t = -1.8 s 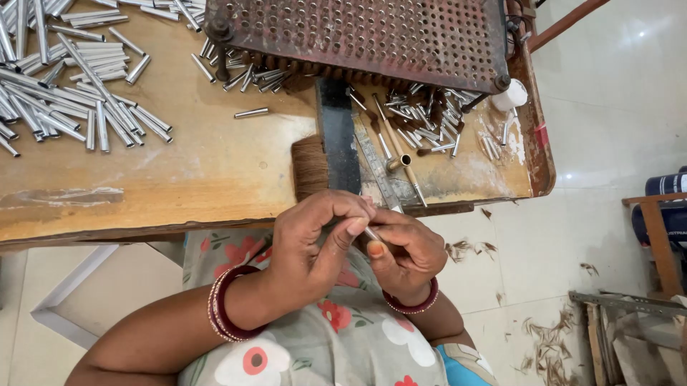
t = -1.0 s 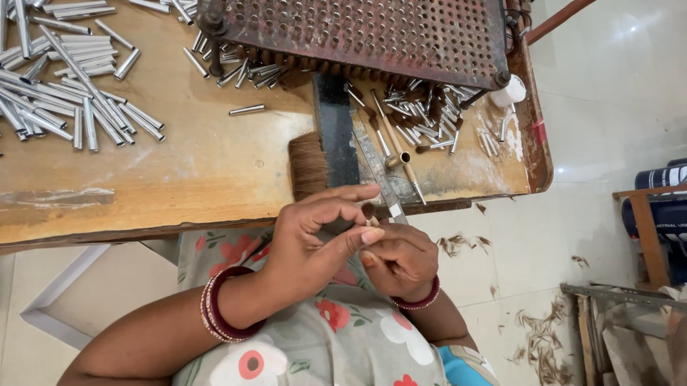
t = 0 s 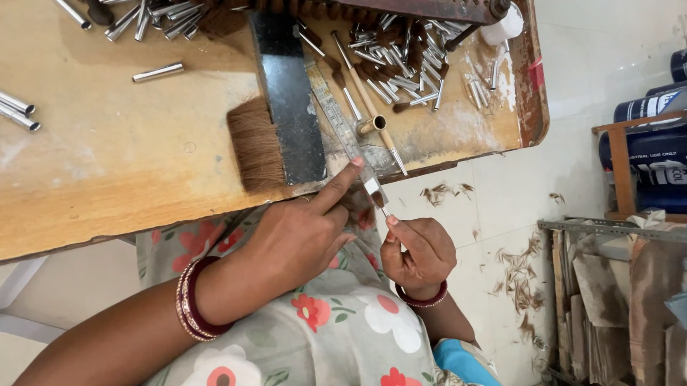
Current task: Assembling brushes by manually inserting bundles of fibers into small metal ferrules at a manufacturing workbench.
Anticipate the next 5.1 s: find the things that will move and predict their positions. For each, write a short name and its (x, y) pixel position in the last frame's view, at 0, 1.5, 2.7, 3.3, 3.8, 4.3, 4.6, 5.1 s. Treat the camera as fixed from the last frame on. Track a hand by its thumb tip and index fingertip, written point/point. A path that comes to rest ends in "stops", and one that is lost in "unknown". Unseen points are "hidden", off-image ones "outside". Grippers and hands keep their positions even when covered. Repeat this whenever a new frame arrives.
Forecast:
small tuft of brown fibers: hidden hidden (317, 205) (403, 136) (390, 132) (381, 125) stops
left hand: (349, 241)/(332, 224) (215, 173)/(165, 103) (305, 217)/(293, 221) (377, 168)/(378, 87) (361, 150)/(392, 86) (305, 129)/(275, 65) (240, 134)/(221, 142) (206, 125)/(193, 117)
right hand: (398, 227)/(394, 217) (275, 193)/(274, 178) (319, 215)/(330, 206) (423, 126)/(419, 119) (391, 128)/(391, 129) (380, 141)/(432, 83) (354, 141)/(371, 126) (353, 134)/(378, 122)

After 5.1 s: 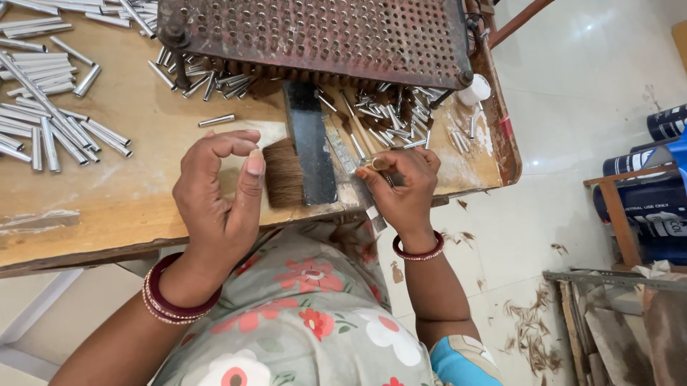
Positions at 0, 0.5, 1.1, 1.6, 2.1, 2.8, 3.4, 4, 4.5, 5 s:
small silver ferrule: hidden hidden hidden hidden hidden (338, 210) (352, 217) (347, 225) (348, 225) (336, 214)
small tuft of brown fibers: (380, 164) (382, 177) (386, 195) (377, 217) (404, 208) (358, 210) (364, 218) (357, 225) hidden hidden
left hand: (257, 156)/(248, 151) (266, 157)/(252, 150) (359, 201)/(356, 178) (367, 212)/(364, 220) (177, 111)/(187, 104) (311, 215)/(326, 197) (335, 221)/(342, 208) (335, 228)/(340, 215) (343, 231)/(339, 216) (341, 226)/(341, 213)
right hand: (359, 171)/(379, 162) (368, 164)/(385, 149) (411, 193)/(403, 189) (374, 231)/(374, 205) (413, 213)/(414, 202) (377, 211)/(373, 201) (382, 219)/(375, 209) (347, 233)/(358, 211) (360, 281)/(365, 204) (351, 232)/(357, 221)

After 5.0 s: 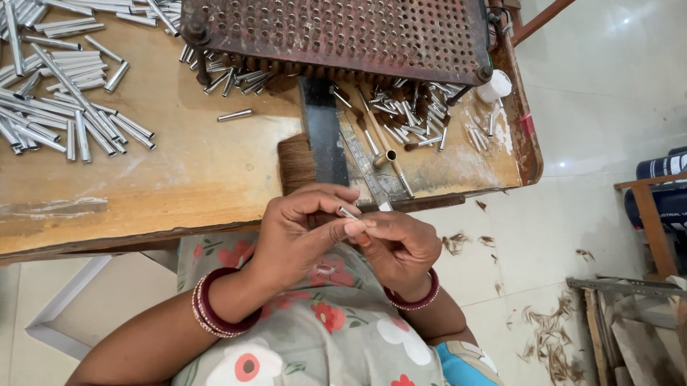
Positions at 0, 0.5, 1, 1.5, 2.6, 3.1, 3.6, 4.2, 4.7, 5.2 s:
small silver ferrule: (349, 214) (293, 179) (290, 174) (291, 181) (353, 248) (360, 233) (404, 236) (397, 235) hidden hidden
small tuft of brown fibers: hidden hidden hidden (272, 170) (340, 236) (358, 226) (396, 222) (391, 224) hidden hidden
metal-tipped wooden push stick: (383, 140) (391, 143) (362, 224) (396, 167) (382, 149) stops
left hand: (354, 227)/(354, 214) (298, 188)/(297, 186) (288, 181)/(293, 172) (294, 186)/(288, 190) (334, 222)/(337, 230) (359, 243)/(352, 242) (374, 275)/(364, 253) (367, 265)/(346, 247) (304, 216)/(282, 140) (286, 204)/(248, 142)
right hand: (363, 233)/(370, 222) (410, 163)/(414, 160) (390, 241)/(396, 236) (414, 187)/(421, 179) (355, 258)/(365, 244) (356, 263)/(366, 262) (409, 241)/(412, 235) (405, 244)/(403, 234) (385, 189)/(388, 173) (315, 215)/(315, 202)

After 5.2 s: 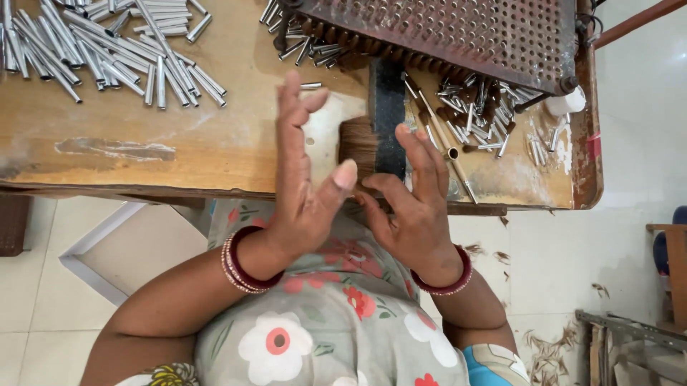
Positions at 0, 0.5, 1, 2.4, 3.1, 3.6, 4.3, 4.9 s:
small tuft of brown fibers: hidden (353, 170) (402, 191) (461, 161) (460, 155) (454, 152) (455, 173) (456, 194)
left hand: (350, 174)/(322, 104) (346, 183)/(343, 161) (356, 188)/(348, 164) (434, 167)/(475, 122) (381, 128)/(367, 98) (346, 117)/(333, 116) (351, 122)/(336, 119) (443, 187)/(441, 171)
right hand: (365, 192)/(370, 179) (359, 172)/(365, 169) (412, 192)/(420, 184) (461, 157)/(461, 154) (433, 158)/(451, 149) (428, 157)/(452, 155) (450, 145)/(461, 141) (486, 202)/(477, 192)

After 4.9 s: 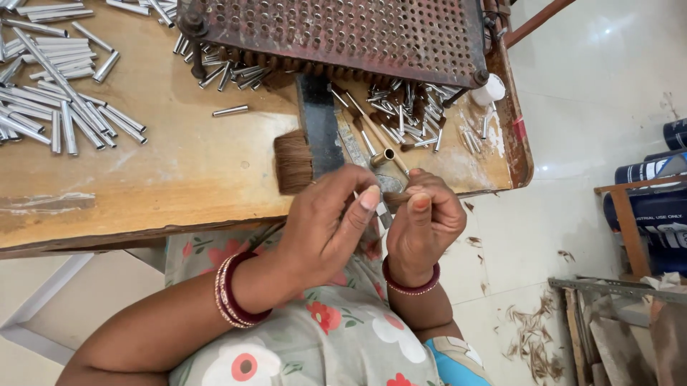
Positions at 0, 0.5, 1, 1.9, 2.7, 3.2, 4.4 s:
small silver ferrule: hidden hidden hidden hidden (369, 220) (367, 224) (346, 217)
small tuft of brown fibers: (395, 198) (379, 211) (411, 199) (394, 210) (382, 221) (377, 226) hidden
left hand: (374, 195)/(371, 180) (374, 210)/(370, 214) (130, 83)/(131, 72) (298, 191)/(335, 152) (349, 222)/(355, 210) stops
right hand: (421, 201)/(415, 193) (378, 221)/(383, 204) (417, 206)/(420, 197) (407, 216)/(407, 204) (397, 223)/(391, 214) (370, 233)/(383, 217) (370, 231)/(374, 216)

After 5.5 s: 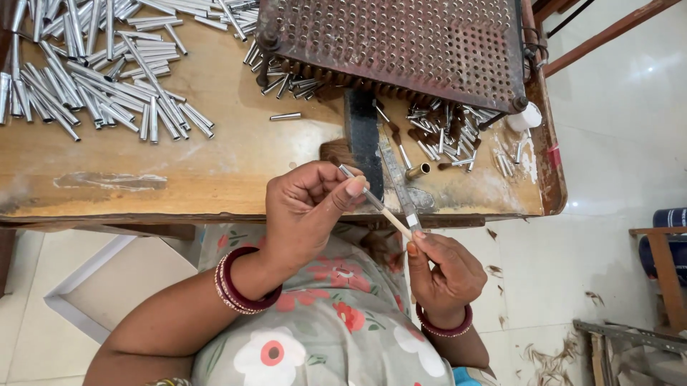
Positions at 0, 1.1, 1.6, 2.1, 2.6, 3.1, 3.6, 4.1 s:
small silver ferrule: (351, 177) (404, 242) (395, 247) (402, 234) (436, 241) (426, 245) (468, 166) (468, 166)
small tuft of brown fibers: hidden hidden (383, 237) (398, 229) (434, 227) (421, 235) (453, 169) (453, 169)
metal-tipped wooden push stick: (395, 221) (427, 158) stops
left hand: (353, 183)/(356, 182) (390, 230)/(394, 225) (383, 219)/(383, 229) (399, 242)/(396, 243) (410, 264)/(412, 239) (386, 272)/(376, 254) (365, 183)/(362, 146) (382, 220)/(361, 139)
right hand: (415, 240)/(422, 234) (395, 252)/(403, 235) (391, 258)/(398, 244) (385, 261)/(395, 257) (428, 253)/(442, 247) (432, 258)/(432, 248) (484, 180)/(488, 164) (378, 203)/(382, 195)

